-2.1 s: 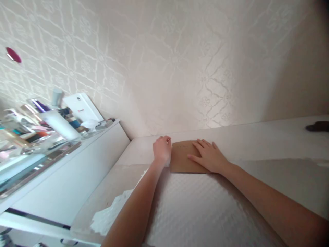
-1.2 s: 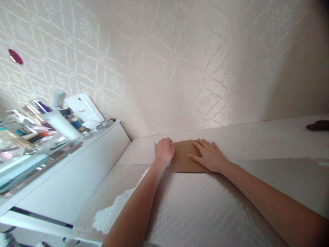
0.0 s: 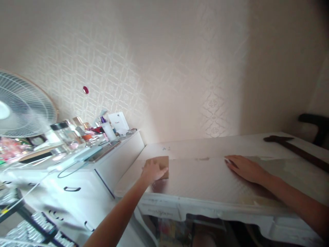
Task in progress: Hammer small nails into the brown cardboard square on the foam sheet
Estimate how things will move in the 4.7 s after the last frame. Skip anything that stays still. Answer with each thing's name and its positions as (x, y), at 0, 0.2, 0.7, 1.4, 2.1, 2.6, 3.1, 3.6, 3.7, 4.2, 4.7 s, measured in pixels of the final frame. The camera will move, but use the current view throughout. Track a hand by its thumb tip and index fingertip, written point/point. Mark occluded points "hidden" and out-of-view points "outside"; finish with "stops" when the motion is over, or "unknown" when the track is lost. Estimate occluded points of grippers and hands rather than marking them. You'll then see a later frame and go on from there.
brown cardboard square: (157, 167) (154, 167) (144, 155) (147, 150) stops
dark brown hammer: (294, 148) (294, 148) (294, 148) (294, 148) (293, 151) (270, 152) (178, 155) (153, 154) (153, 153) (159, 152) (162, 152)
left hand: (167, 168)/(159, 164) (166, 171)/(161, 166) (151, 159)/(150, 154) (153, 155)/(151, 153) (154, 168)/(155, 164) (197, 163)/(200, 161) (190, 158)/(190, 163) (156, 157)/(156, 162) (157, 157)/(155, 161) (162, 155)/(161, 159) (163, 155)/(162, 158)
right hand: (227, 163)/(224, 159) (229, 165)/(226, 161) (231, 166)/(227, 161) (231, 165)/(227, 162) (301, 159)/(303, 160) (277, 155)/(269, 147) (191, 176)/(186, 165) (233, 168)/(233, 162) (234, 169)/(233, 163) (235, 171)/(234, 164) (235, 172)/(235, 165)

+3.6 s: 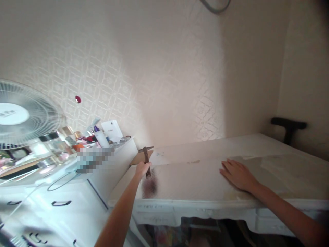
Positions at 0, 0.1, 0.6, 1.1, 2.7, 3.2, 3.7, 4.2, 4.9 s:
dark brown hammer: (147, 161) (147, 159) (154, 158) (156, 158) (151, 160) stops
left hand: (151, 164)/(150, 168) (151, 163)/(150, 168) (156, 161)/(156, 165) (158, 161)/(156, 164) unknown

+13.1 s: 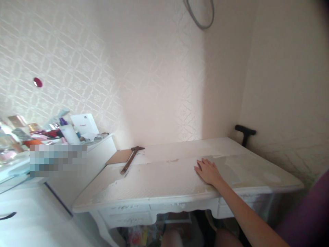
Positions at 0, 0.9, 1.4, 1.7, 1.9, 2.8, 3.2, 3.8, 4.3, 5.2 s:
right hand: (196, 167)/(198, 162) (196, 167)/(198, 162) (196, 167)/(198, 162) (196, 167)/(198, 162) (196, 167)/(197, 162) (182, 160)/(184, 156) stops

